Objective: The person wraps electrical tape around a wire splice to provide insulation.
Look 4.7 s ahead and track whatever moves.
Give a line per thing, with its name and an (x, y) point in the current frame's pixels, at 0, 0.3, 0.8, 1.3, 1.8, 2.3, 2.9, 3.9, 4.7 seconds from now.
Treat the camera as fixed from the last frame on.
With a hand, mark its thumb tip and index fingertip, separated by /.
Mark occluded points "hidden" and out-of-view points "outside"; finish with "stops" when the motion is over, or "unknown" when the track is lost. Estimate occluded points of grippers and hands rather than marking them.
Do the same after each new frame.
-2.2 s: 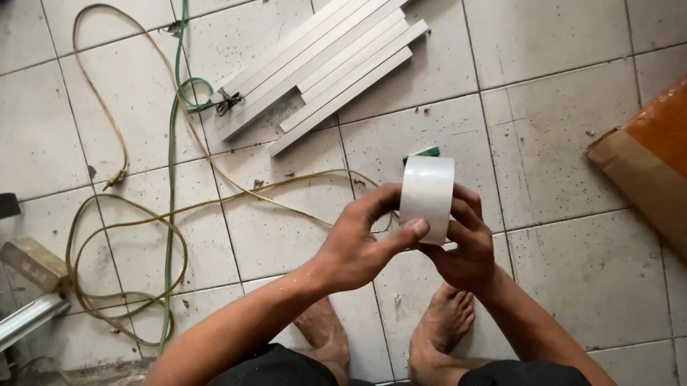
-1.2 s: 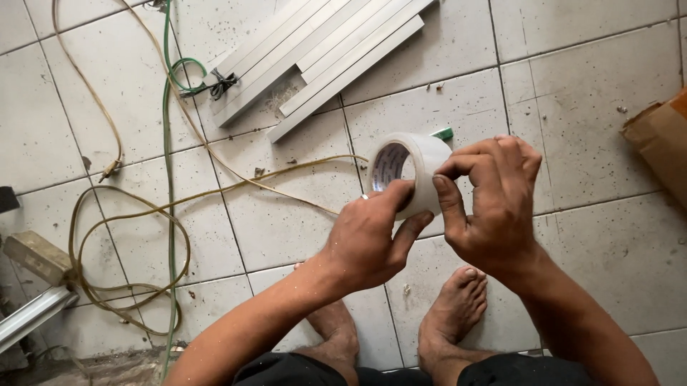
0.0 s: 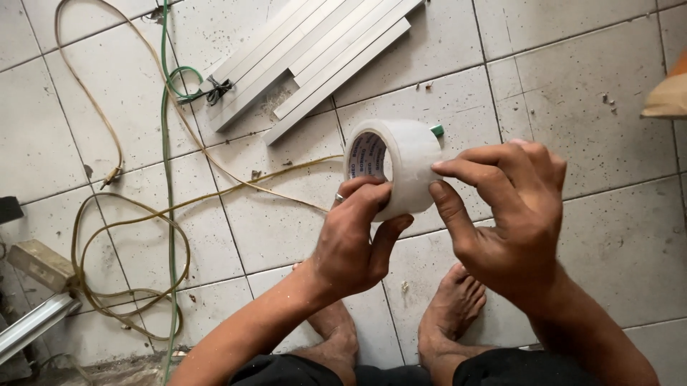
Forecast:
roll of clear tape: (393, 167) (381, 175) (393, 180) (387, 174) (385, 171) (385, 176) (382, 175) (376, 180) (410, 184)
left hand: (403, 218)/(400, 193) (412, 221)/(403, 203) (419, 232)/(411, 218) (414, 223)/(406, 206) (403, 222)/(394, 205) (406, 227)/(399, 205) (403, 223)/(394, 192) (403, 221)/(395, 197) (424, 203)/(406, 175)
right hand: (432, 185)/(439, 169) (433, 180)/(432, 170) (455, 197)/(455, 204) (446, 182)/(447, 178) (427, 173)/(441, 170) (439, 180)/(440, 176) (425, 156)/(434, 163) (411, 184)/(413, 171) (437, 143)/(441, 153)

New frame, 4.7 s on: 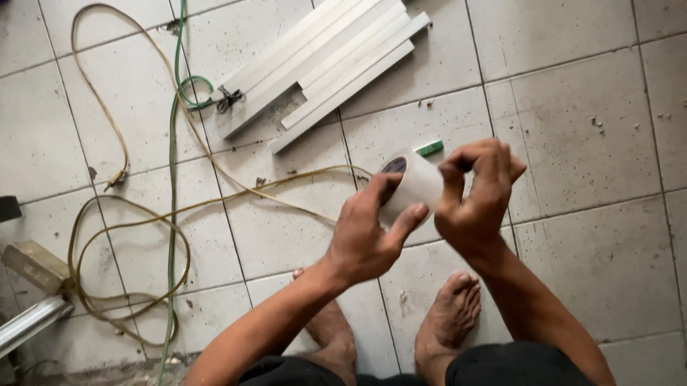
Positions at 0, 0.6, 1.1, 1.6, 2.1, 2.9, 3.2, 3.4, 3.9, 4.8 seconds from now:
roll of clear tape: (411, 187) (416, 176) (467, 149) (445, 205) (382, 239) (371, 226) (356, 237) (354, 233) (383, 243) (386, 247)
yellowish spliced electrical cable: (251, 191) (251, 191) (251, 191) (255, 191) (274, 182) (270, 183) (271, 185) (273, 182) (278, 182) (288, 173)
left hand: (424, 204)/(407, 178) (435, 187)/(408, 147) (397, 193)/(370, 156) (394, 221)/(394, 216) (373, 176)/(413, 178) (364, 197)/(397, 169) (361, 183)/(408, 180) (358, 182)/(406, 188) (387, 247)/(408, 208) (395, 214)/(384, 209)
right hand: (436, 149)/(440, 158) (463, 133)/(471, 140) (518, 133)/(522, 138) (491, 193)/(495, 193) (405, 234)/(409, 241) (409, 215)/(412, 219) (386, 233)/(392, 238) (395, 223)/(400, 227) (424, 202)/(427, 206) (405, 202)/(410, 194)

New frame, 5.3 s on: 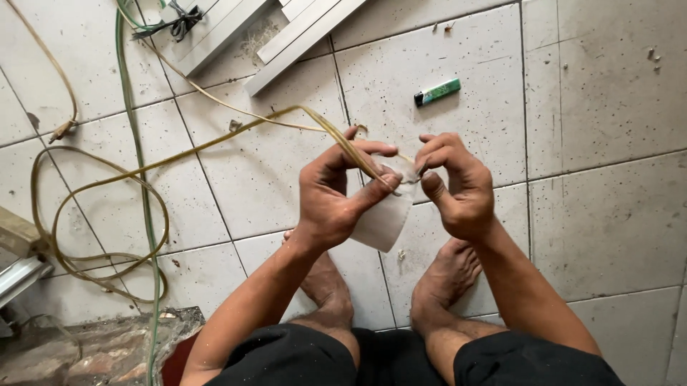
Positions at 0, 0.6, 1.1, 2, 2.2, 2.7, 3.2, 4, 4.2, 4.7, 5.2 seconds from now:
roll of clear tape: (383, 214) (376, 172) (375, 155) (376, 154) (376, 149) (389, 142) (396, 163) (401, 150) (393, 149) (391, 139) (375, 163)
yellowish spliced electrical cable: (263, 120) (259, 110) (245, 108) (247, 105) (248, 104) (237, 103) (246, 108) (251, 110) (254, 109) (249, 106) (232, 109)
left hand: (403, 183)/(385, 177) (383, 176)/(364, 177) (379, 162)/(350, 156) (377, 156)/(360, 155) (382, 159)/(369, 154) (400, 188)/(379, 138) (391, 168)/(371, 138) (386, 144)/(376, 143) (378, 143)/(376, 141) (377, 166)/(376, 146) (372, 170)/(359, 178)
right hand: (421, 177)/(415, 173) (407, 177)/(412, 179) (404, 176)/(408, 154) (400, 163)/(395, 159) (394, 164)/(388, 160) (410, 159)/(407, 157) (408, 164)/(404, 175) (410, 159)/(414, 159) (407, 152)/(412, 144) (403, 146)/(410, 141) (402, 170)/(407, 141)

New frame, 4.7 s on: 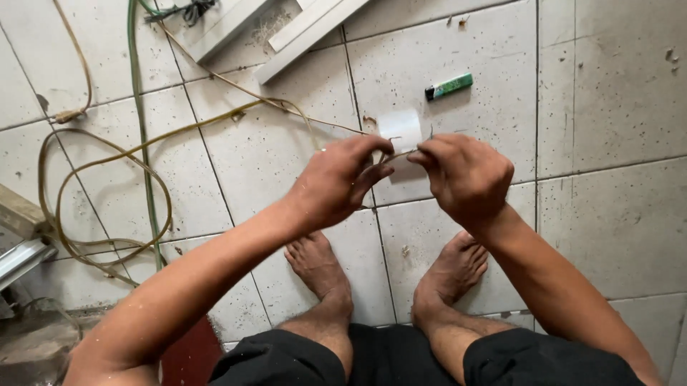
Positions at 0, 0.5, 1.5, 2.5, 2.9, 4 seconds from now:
roll of clear tape: (400, 142) (383, 164) (395, 167) (402, 91) (417, 39) (399, 67)
yellowish spliced electrical cable: (255, 104) (239, 106) (188, 82) (223, 125) (206, 119) (211, 107)
left hand: (385, 168)/(384, 148) (380, 172)/(367, 178) (376, 114)/(380, 115) (381, 135)/(363, 120) (375, 81)/(366, 69) (365, 93)/(359, 88)
right hand: (413, 149)/(421, 144) (411, 172)/(418, 143) (439, 114)/(445, 111) (451, 128)/(457, 122) (473, 85)/(498, 71) (424, 104)/(433, 103)

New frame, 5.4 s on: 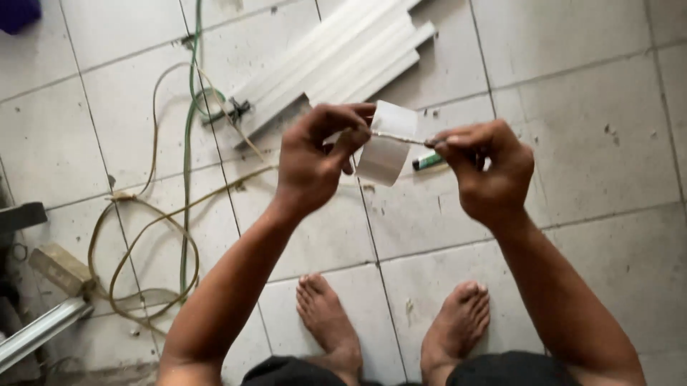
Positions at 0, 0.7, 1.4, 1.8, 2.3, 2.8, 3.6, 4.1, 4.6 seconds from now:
roll of clear tape: (386, 144) (399, 156) (381, 210) (387, 199) (386, 195) (388, 191) (397, 193) (400, 208) (399, 215)
yellowish spliced electrical cable: (252, 175) (260, 181) (268, 156) (278, 152) (289, 152) (293, 156) (303, 154) (300, 170) (303, 168)
left hand: (364, 128)/(359, 123) (378, 161)/(371, 154) (381, 188)/(381, 187) (392, 205)/(395, 202) (393, 206)/(392, 205) (396, 205)/(401, 203) (406, 205)/(405, 199) (407, 212)/(407, 206) (403, 206)/(407, 203)
right hand: (432, 144)/(448, 150) (442, 166)/(465, 170) (401, 194)/(411, 185) (406, 210)/(409, 207) (418, 214)/(420, 199) (414, 222)/(408, 201) (415, 211)/(415, 209) (415, 215)/(415, 207) (408, 210)/(413, 191)

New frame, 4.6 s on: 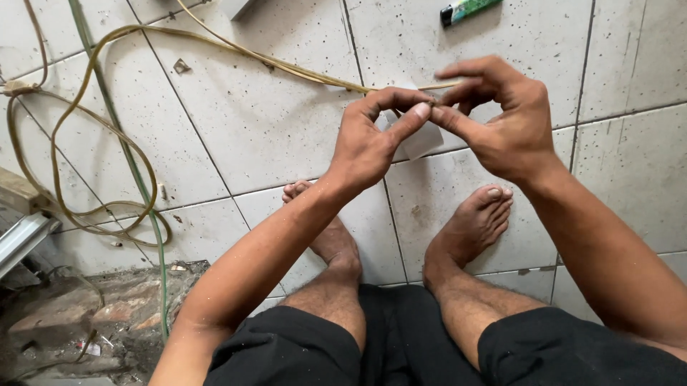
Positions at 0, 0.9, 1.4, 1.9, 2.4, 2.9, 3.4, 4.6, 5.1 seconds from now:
roll of clear tape: (416, 129) (420, 102) hidden hidden hidden hidden hidden hidden hidden
yellowish spliced electrical cable: (255, 56) (244, 59) (247, 58) (250, 45) (243, 50) (240, 47) (244, 41) (235, 35) (237, 28)
left hand: (423, 116)/(429, 109) (427, 109)/(425, 115) (425, 110)/(425, 116) (429, 109)/(427, 109) (428, 110)/(429, 115) (435, 108)/(428, 105) (434, 95)/(432, 98) (428, 94)/(427, 95) (435, 90)/(426, 90)
right hand: (430, 119)/(442, 88) (439, 91)/(448, 99) (467, 93)/(460, 99) (461, 101)/(454, 117) (457, 96)/(448, 99) (452, 109)/(457, 98) (453, 93)/(454, 103) (463, 81)/(464, 82) (443, 91)/(442, 109)

